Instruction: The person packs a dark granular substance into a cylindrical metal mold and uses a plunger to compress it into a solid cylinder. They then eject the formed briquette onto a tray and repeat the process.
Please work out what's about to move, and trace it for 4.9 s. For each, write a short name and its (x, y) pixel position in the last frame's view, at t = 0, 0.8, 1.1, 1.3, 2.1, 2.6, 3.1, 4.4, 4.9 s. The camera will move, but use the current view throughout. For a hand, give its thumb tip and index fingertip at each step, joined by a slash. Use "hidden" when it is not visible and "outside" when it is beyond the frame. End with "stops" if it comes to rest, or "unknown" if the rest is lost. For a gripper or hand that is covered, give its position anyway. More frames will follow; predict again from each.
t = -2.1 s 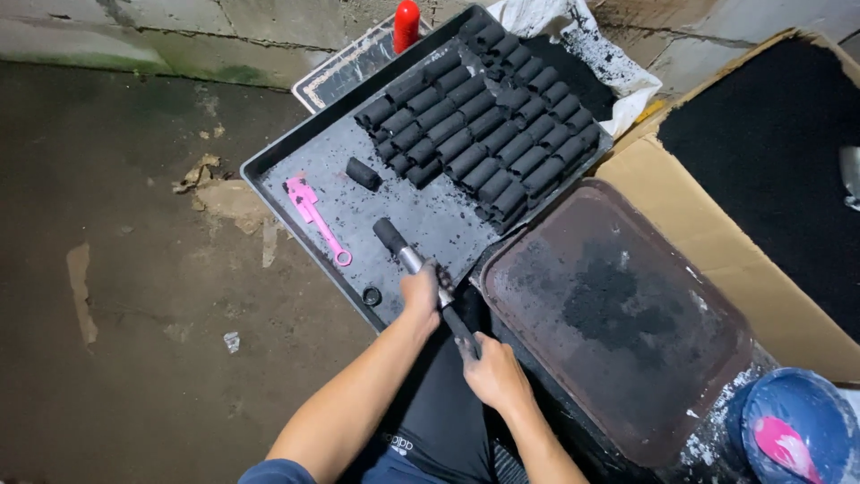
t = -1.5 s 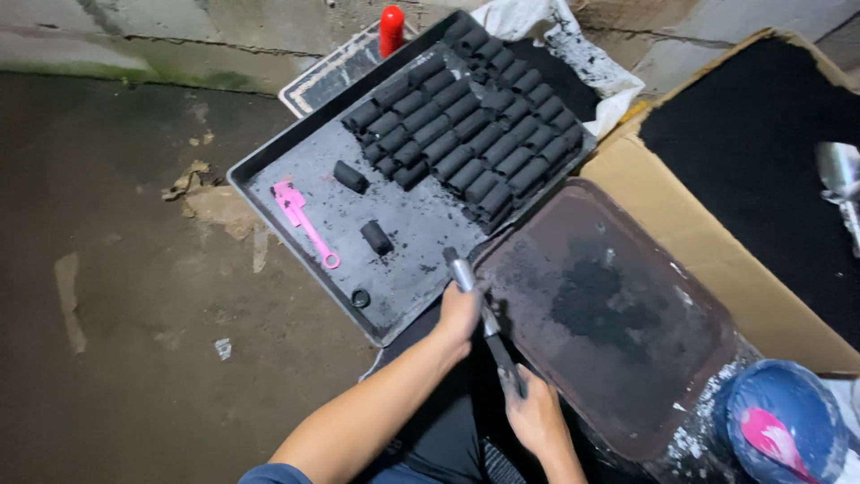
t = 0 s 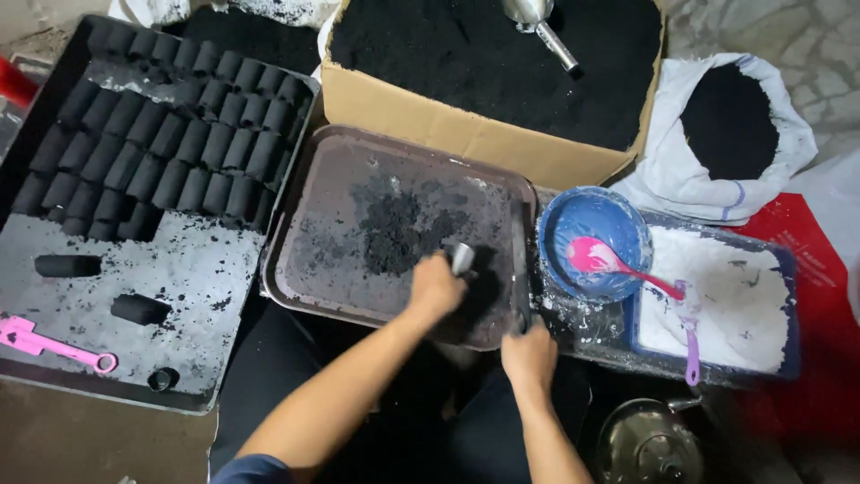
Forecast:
cylindrical metal mold: (460, 261) (507, 285) (505, 284) (495, 290) (492, 280) stops
small pile of black charcoal mixture: (399, 231) (399, 231) (399, 231) (399, 231) (399, 231) (396, 213) (399, 227) (397, 220) (385, 223)
left hand: (464, 279)/(446, 265) (493, 289)/(494, 278) (490, 289)/(491, 282) (473, 298)/(484, 289) (375, 289)/(349, 264) (374, 223)/(353, 201) (385, 264)/(368, 198) (360, 232)/(361, 184) (358, 269)/(349, 210)
right hand: (520, 319)/(521, 329) (513, 319)/(535, 309) (513, 319)/(530, 314) (504, 317)/(519, 315) (443, 248)/(472, 235) (424, 203)/(450, 201) (413, 217)/(426, 196) (414, 223)/(440, 207) (394, 196)/(410, 189)

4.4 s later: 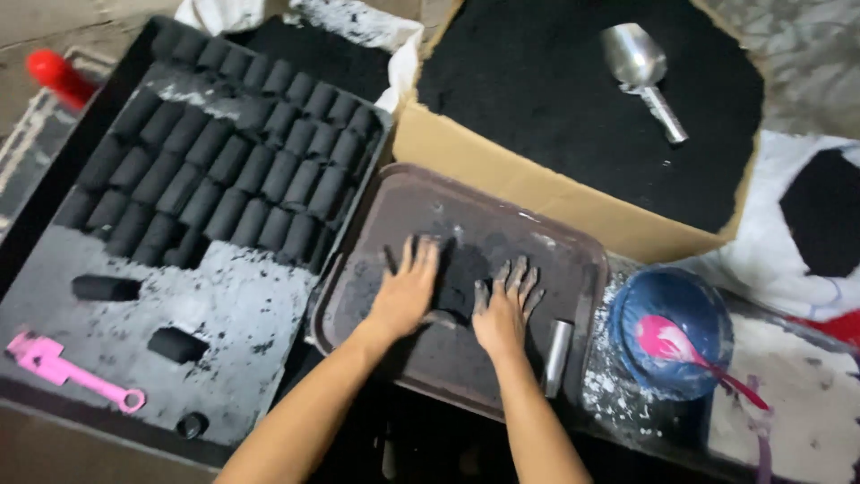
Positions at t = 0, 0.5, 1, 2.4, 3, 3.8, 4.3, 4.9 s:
black cylindrical briquette: (106, 288) (106, 288) (106, 288) (84, 283) (150, 288) (205, 254) stops
small pile of black charcoal mixture: (458, 278) (452, 286) (442, 292) stops
left hand: (427, 299)/(435, 245) (422, 343)/(419, 274) (283, 410)/(280, 378) (69, 306)/(91, 287) (125, 320)/(129, 295) (201, 282)/(196, 266) (198, 283)/(191, 260) (194, 304)/(175, 275)
right hand: (479, 286)/(506, 269) (470, 264)/(484, 254) (297, 320)/(295, 306) (357, 358)/(363, 351) (361, 362)/(369, 356) (403, 362)/(406, 358) (408, 363)/(413, 358) (414, 371)/(419, 366)

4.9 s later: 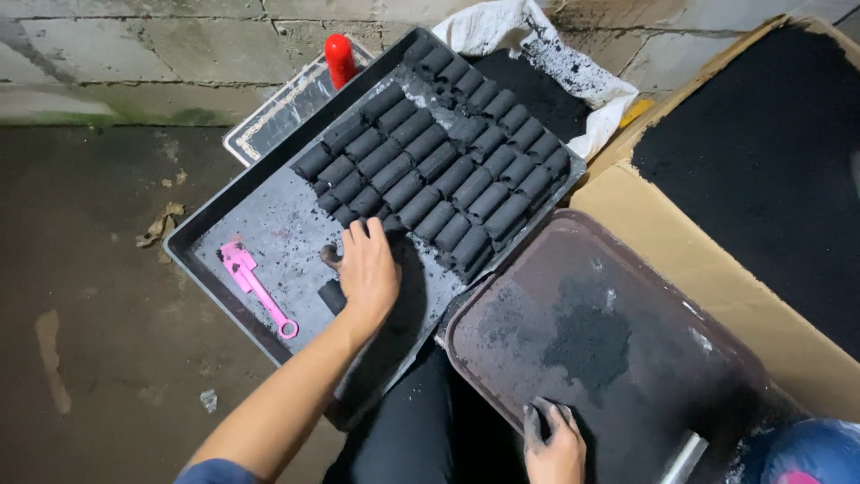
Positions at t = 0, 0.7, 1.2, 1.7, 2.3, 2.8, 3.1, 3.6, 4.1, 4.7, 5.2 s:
black cylindrical briquette: (333, 296) (335, 293) (336, 291) (342, 274) (404, 244) stops
left hand: (376, 266)/(375, 238) (284, 322)/(323, 276) (330, 301)/(351, 294) (338, 294)/(350, 285) (394, 272)/(395, 250) (404, 269)/(394, 239) (406, 270)/(392, 234) (411, 285)/(397, 281) (412, 263)/(399, 257) (410, 263)/(396, 251) (347, 290)/(316, 262)
right hand: (531, 409)/(533, 406) (528, 413)/(528, 411) (532, 417)/(534, 412) (532, 416)/(533, 412) (544, 418)/(544, 415) (549, 424)/(550, 420) (551, 426)/(552, 422) (540, 424)/(541, 421) (545, 425)/(547, 421) (545, 428)/(546, 424) (546, 431)/(547, 428)

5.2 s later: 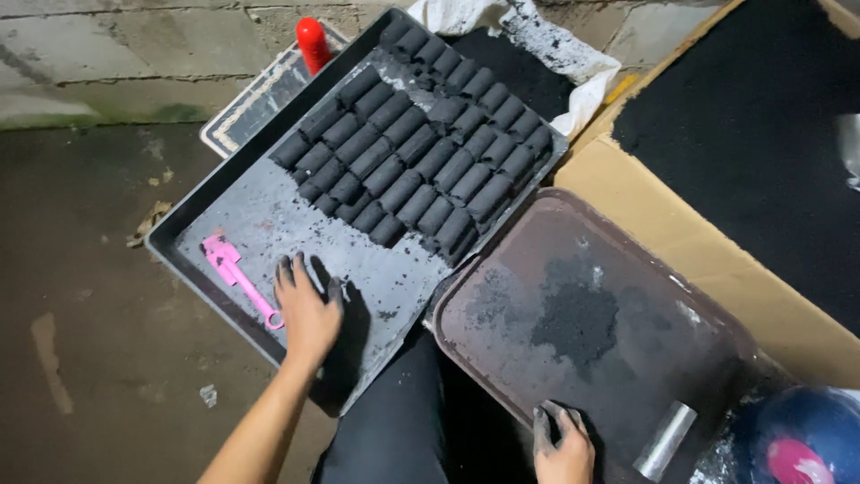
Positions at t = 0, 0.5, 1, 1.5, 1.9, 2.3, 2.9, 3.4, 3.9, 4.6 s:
left hand: (334, 278)/(303, 252) (343, 266)/(334, 252) (379, 304)/(385, 277) (375, 331)/(382, 279) (373, 319)/(381, 275) (370, 310)/(394, 281) (370, 316)/(399, 308) (395, 291)/(427, 277) (567, 320)/(597, 327) (549, 333)/(551, 324)
right hand: (539, 412)/(541, 410) (538, 412)/(540, 407) (543, 410)/(543, 406) (544, 409)/(545, 404) (554, 413)/(554, 406) (551, 416)/(553, 408) (551, 417)/(554, 411) (560, 423)/(564, 415) (577, 432)/(578, 423) (572, 430)/(574, 421)

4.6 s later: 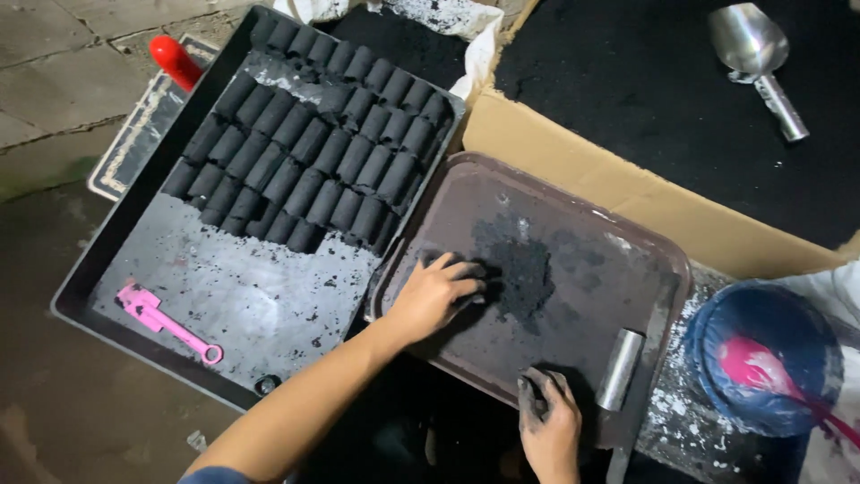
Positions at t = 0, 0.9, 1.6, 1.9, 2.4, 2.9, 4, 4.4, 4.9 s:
left hand: (477, 298)/(478, 289) (289, 349)/(328, 304) (311, 318)/(331, 271) (298, 331)/(353, 299) (278, 372)/(306, 319) (296, 339)/(331, 287) (319, 343)/(339, 329) (315, 306)/(334, 284) (467, 298)/(494, 292)
right hand: (525, 384)/(528, 375) (513, 383)/(515, 375) (514, 386)/(516, 377) (502, 382)/(504, 375) (510, 385)/(513, 376) (506, 386)/(509, 376) (501, 387)/(506, 378) (512, 387)/(515, 378) (533, 382)/(535, 374)

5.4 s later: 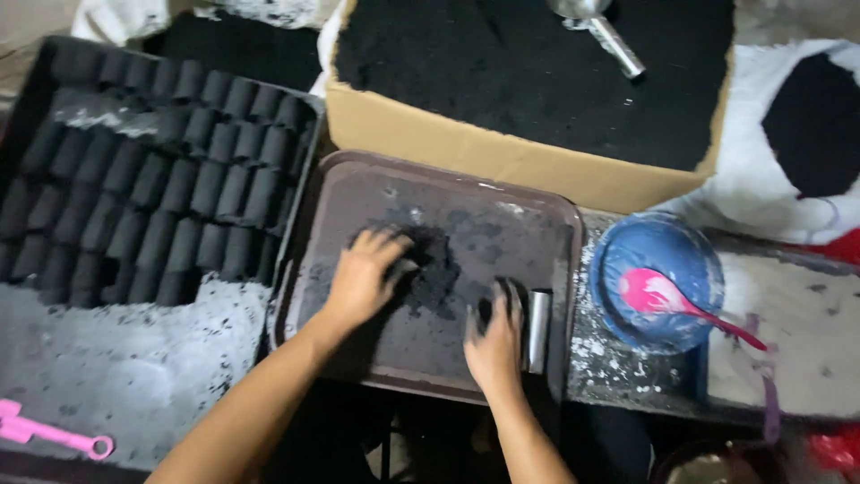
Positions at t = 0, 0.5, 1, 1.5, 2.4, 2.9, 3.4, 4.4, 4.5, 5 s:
left hand: (411, 268)/(409, 247) (394, 228)/(387, 205) (389, 218)/(385, 180) (414, 211)/(411, 191) (289, 211)/(337, 183) (352, 198)/(384, 183) (380, 231)/(378, 199) (402, 320)/(367, 266) (409, 330)/(365, 266) (414, 276)/(381, 231)
right hand: (475, 306)/(496, 282) (465, 219)/(482, 204) (458, 212)/(466, 195) (437, 210)/(435, 183) (377, 374)/(352, 341) (338, 313)/(337, 286) (359, 291)/(368, 259) (433, 332)/(422, 296) (442, 332)/(446, 290) (473, 271)/(506, 251)

